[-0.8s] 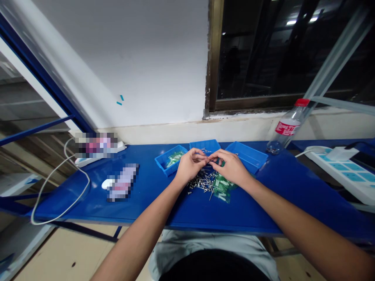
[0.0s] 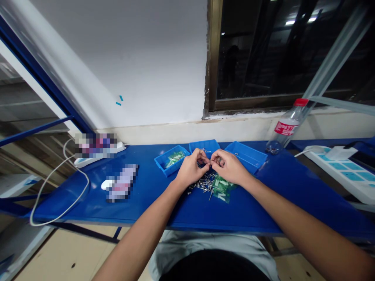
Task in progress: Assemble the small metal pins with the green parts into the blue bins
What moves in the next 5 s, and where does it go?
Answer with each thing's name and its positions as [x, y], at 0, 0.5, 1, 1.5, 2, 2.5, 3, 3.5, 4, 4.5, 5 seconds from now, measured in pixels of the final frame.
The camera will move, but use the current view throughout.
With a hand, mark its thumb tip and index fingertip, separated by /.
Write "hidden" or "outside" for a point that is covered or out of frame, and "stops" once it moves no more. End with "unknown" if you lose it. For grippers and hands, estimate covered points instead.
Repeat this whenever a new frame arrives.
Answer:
small green plastic bag: hidden hidden hidden hidden [218, 159] [214, 159] [209, 154] [207, 153] [208, 154] [210, 156] [206, 155]
left hand: [209, 165]/[206, 159] [208, 157]/[203, 149] [206, 158]/[206, 157] [206, 158]/[207, 156] [212, 163]/[210, 153] [212, 160]/[206, 151] [211, 161]/[208, 149] [207, 157]/[207, 154] [213, 162]/[211, 152] [208, 158]/[205, 149] [209, 160]/[208, 151]
right hand: [213, 163]/[213, 163] [211, 160]/[209, 162] [211, 155]/[212, 161] [221, 164]/[221, 164] [223, 152]/[220, 152] [216, 153]/[219, 149] [212, 159]/[213, 150] [213, 159]/[209, 153] [212, 161]/[211, 154] [212, 157]/[214, 154] [211, 162]/[211, 157]

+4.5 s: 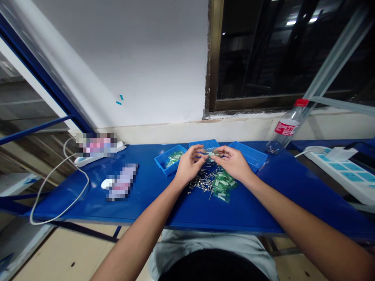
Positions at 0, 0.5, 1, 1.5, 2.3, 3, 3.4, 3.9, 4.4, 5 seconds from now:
left hand: [208, 157]/[205, 149] [209, 160]/[208, 151] [209, 159]/[205, 153] [209, 159]/[211, 156] [180, 153]/[181, 154] [203, 156]/[204, 155] [208, 158]/[211, 158] [206, 155]/[205, 150] [211, 159]/[212, 156] [209, 162]/[205, 147]
right hand: [212, 157]/[214, 153] [211, 162]/[210, 156] [211, 158]/[212, 153] [218, 155]/[214, 157] [211, 166]/[207, 165] [216, 162]/[209, 156] [209, 159]/[211, 158] [212, 161]/[205, 153] [211, 161]/[209, 160] [213, 159]/[212, 162]

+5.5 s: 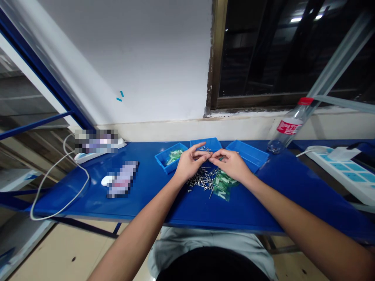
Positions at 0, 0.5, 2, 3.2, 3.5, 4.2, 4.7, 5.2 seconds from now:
small green plastic bag: hidden hidden [214, 156] [210, 153] [203, 151] [208, 154] stops
small metal pin: [211, 156] [219, 152] hidden hidden hidden hidden hidden hidden
left hand: [210, 156]/[206, 144] [213, 169]/[215, 165] [212, 162]/[210, 144] [212, 157]/[208, 147] [206, 154]/[203, 149] [213, 162]/[213, 153] [208, 155]/[205, 148] [210, 158]/[210, 156]
right hand: [210, 159]/[211, 160] [218, 147]/[218, 150] [217, 151]/[224, 149] [212, 155]/[215, 153] [213, 154]/[214, 150] [214, 151]/[216, 149] [211, 156]/[214, 154] [213, 153]/[214, 153]

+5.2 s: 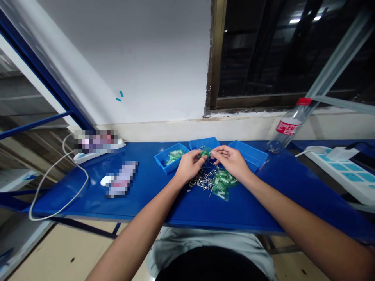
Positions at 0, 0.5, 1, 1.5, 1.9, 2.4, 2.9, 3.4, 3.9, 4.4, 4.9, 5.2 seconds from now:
left hand: [209, 158]/[209, 156] [208, 156]/[205, 148] [207, 157]/[210, 156] [201, 154]/[202, 147] [184, 152]/[187, 151] [195, 151]/[196, 149] [208, 157]/[206, 144] [209, 156]/[208, 154] [212, 159]/[203, 154] [209, 154]/[203, 146] [210, 156]/[204, 147] [209, 157]/[203, 147]
right hand: [212, 153]/[214, 153] [212, 155]/[213, 148] [218, 153]/[214, 154] [217, 152]/[212, 153] [212, 161]/[207, 161] [213, 166]/[208, 167] [216, 160]/[212, 154] [210, 160]/[209, 155] [212, 156]/[212, 152] [215, 159]/[208, 149] [211, 158]/[210, 157] [211, 158]/[209, 157]

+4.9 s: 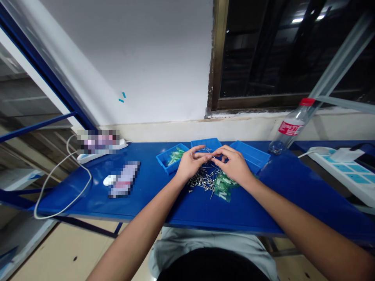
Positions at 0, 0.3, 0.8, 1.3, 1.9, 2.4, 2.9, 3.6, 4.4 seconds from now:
small metal pin: [212, 156] [210, 157] [211, 158] [212, 157] [216, 144] [211, 156] [210, 157] [213, 158] [209, 157]
left hand: [212, 157]/[206, 147] [211, 158]/[204, 148] [213, 162]/[209, 150] [211, 158]/[206, 146] [214, 169]/[216, 164] [206, 169]/[213, 166] [208, 159]/[208, 151] [212, 159]/[211, 151] [209, 156]/[203, 143]
right hand: [213, 159]/[212, 158] [213, 158]/[210, 157] [213, 158]/[212, 158] [211, 161]/[210, 162] [216, 149]/[215, 155] [213, 156]/[213, 161] [213, 160]/[210, 158] [214, 160]/[212, 159] [211, 159]/[209, 161]

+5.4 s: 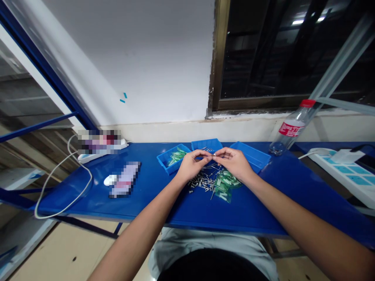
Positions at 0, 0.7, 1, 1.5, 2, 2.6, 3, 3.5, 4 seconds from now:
left hand: [212, 158]/[211, 158] [208, 165]/[211, 161] [204, 164]/[208, 160] [208, 160]/[209, 163] [209, 155]/[211, 154] [208, 158]/[205, 145] [214, 159]/[213, 154] [211, 161]/[207, 148] [210, 164]/[209, 148]
right hand: [214, 158]/[216, 156] [217, 152]/[214, 151] [215, 161]/[211, 160] [219, 157]/[217, 156] [213, 156]/[214, 153] [216, 165]/[207, 152] [216, 159]/[213, 154] [213, 158]/[211, 159] [212, 159]/[212, 160]

